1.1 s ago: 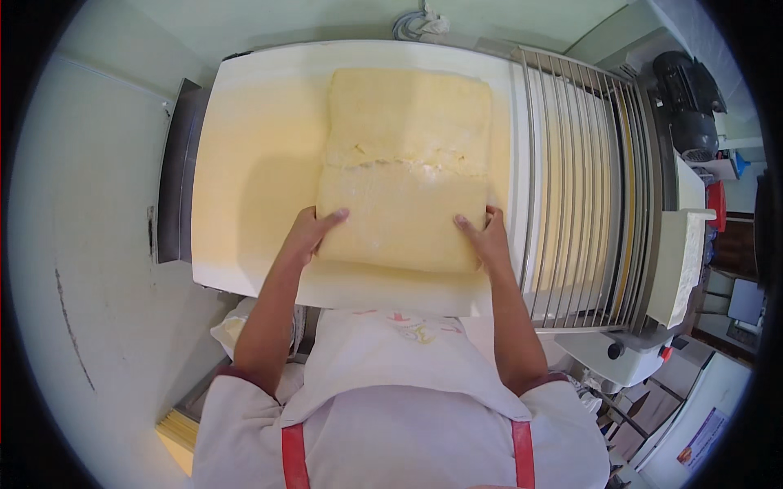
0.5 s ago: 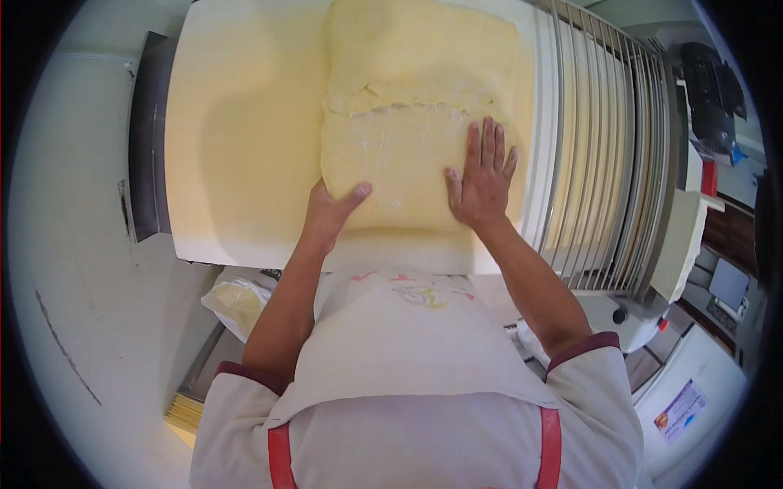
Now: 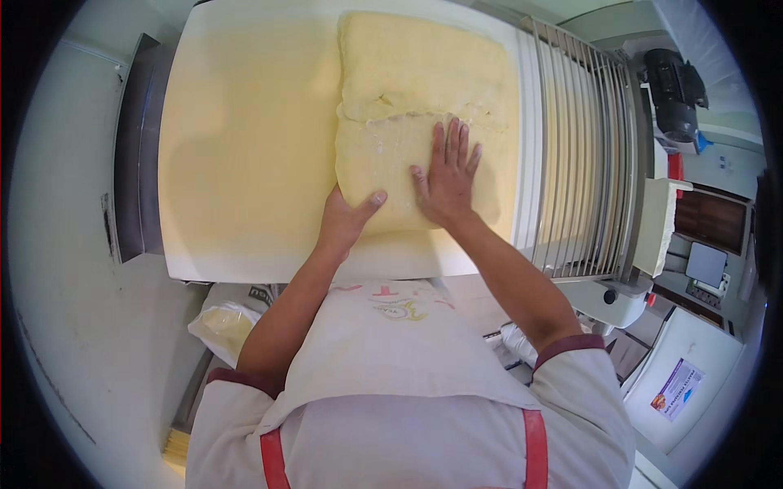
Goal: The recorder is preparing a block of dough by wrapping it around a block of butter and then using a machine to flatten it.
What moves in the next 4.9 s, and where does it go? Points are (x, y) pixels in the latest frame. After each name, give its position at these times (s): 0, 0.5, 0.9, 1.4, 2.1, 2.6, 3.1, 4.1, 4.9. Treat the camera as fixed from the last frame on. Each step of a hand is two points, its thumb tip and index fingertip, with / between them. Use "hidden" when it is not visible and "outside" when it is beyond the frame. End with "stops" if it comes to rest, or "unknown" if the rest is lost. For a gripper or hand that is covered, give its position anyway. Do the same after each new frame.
folded block of pale yellow dough: (425, 119) (431, 116) (424, 115) (425, 105) (433, 108) (434, 114) (426, 124) (438, 117) (484, 140)
left hand: (382, 193)/(369, 171) (367, 210)/(360, 182) (433, 154)/(438, 102) (418, 94)/(415, 56) (493, 108)/(490, 73) (499, 133)/(503, 97) (497, 156)/(493, 113) (398, 129)/(376, 84) (493, 201)/(484, 165)
right hand: (408, 166)/(433, 122) (351, 161)/(375, 111) (402, 112)/(435, 70) (366, 66)/(385, 28) (454, 70)/(469, 44) (471, 99)/(483, 66) (456, 126)/(466, 84) (515, 207)/(523, 180) (645, 268)/(637, 255)

